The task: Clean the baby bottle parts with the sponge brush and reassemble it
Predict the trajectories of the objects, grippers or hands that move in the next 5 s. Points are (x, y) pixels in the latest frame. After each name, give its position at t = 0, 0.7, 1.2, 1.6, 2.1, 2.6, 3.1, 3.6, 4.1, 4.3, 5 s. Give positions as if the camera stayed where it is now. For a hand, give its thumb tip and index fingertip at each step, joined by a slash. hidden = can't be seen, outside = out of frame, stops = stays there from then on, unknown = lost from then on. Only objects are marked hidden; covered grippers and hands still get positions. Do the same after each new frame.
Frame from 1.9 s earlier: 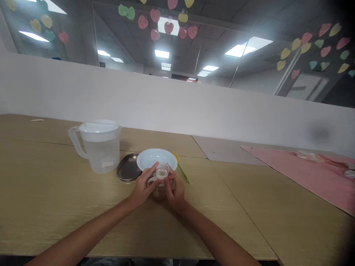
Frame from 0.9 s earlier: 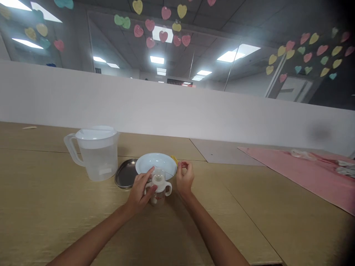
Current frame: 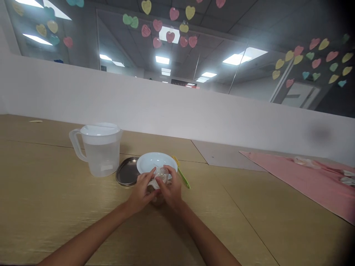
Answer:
clear plastic bottle cap: (163, 174) (167, 174) (177, 167) (167, 167) (164, 167) (163, 170) hidden hidden hidden hidden hidden
bottle nipple with white screw ring: (157, 181) (159, 181) (160, 180) (160, 180) (160, 180) (160, 180) (160, 180) (159, 179) (159, 174) (161, 173) (187, 157)
left hand: (159, 188)/(155, 167) (159, 190)/(160, 171) (159, 191)/(160, 173) (160, 191)/(160, 173) (160, 191)/(160, 174) (160, 191)/(160, 174) (160, 191)/(160, 175) (162, 195)/(160, 181) (159, 191)/(155, 166) stops
right hand: (159, 177)/(163, 166) (162, 176)/(167, 166) (171, 165)/(178, 158) (171, 170)/(166, 160) (169, 168)/(168, 159) (168, 172)/(165, 167) (171, 166)/(164, 171) (153, 184)/(160, 177) (177, 161)/(174, 162) (159, 174)/(160, 171) (185, 160)/(186, 154)

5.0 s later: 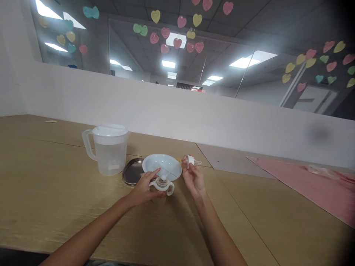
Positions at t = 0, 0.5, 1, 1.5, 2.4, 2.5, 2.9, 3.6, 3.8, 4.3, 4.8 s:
bottle nipple with white screw ring: (191, 160) (190, 163) (181, 168) (171, 172) (177, 169) (177, 169) (180, 167) (177, 167) (178, 168) (172, 173) (174, 174)
left hand: (164, 193)/(161, 168) (164, 193)/(161, 168) (164, 193)/(161, 169) (164, 193)/(162, 169) (164, 192)/(163, 170) (164, 192)/(163, 170) (164, 192)/(163, 171) (163, 192)/(163, 171) (164, 193)/(163, 171) (133, 159)/(114, 149) (123, 155)/(96, 147)
right hand: (190, 162)/(191, 157) (188, 164)/(191, 159) (174, 170)/(178, 162) (167, 173)/(169, 166) (176, 171)/(176, 169) (178, 172)/(177, 169) (180, 173)/(174, 167) (176, 172)/(172, 167) (173, 172)/(170, 166) (169, 172)/(171, 172) (170, 172)/(171, 173)

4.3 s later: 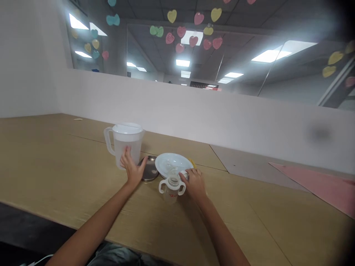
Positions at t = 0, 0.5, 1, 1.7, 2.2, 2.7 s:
translucent pitcher with white lid: (128, 146) (128, 145) (147, 147) (149, 155) (122, 144) (125, 146)
left hand: (146, 157)/(130, 147) (138, 153)/(114, 144) (145, 159)/(141, 145) (143, 166)/(131, 151) (135, 157)/(108, 147) (134, 156)/(111, 146)
right hand: (180, 173)/(183, 173) (182, 173)/(183, 174) (183, 173)/(183, 173) (194, 169)/(192, 167) (222, 179)/(221, 175) (235, 193)/(234, 189)

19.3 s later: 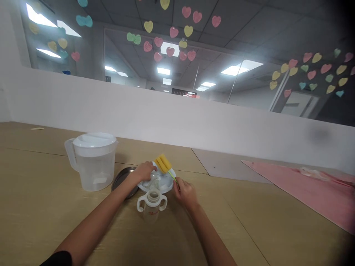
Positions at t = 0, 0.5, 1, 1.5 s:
clear plastic bottle cap: (154, 171) (148, 142) (167, 160) (159, 161)
left hand: (148, 177)/(156, 172) (147, 141)/(149, 136) (163, 161)/(167, 152) (165, 164)/(159, 158)

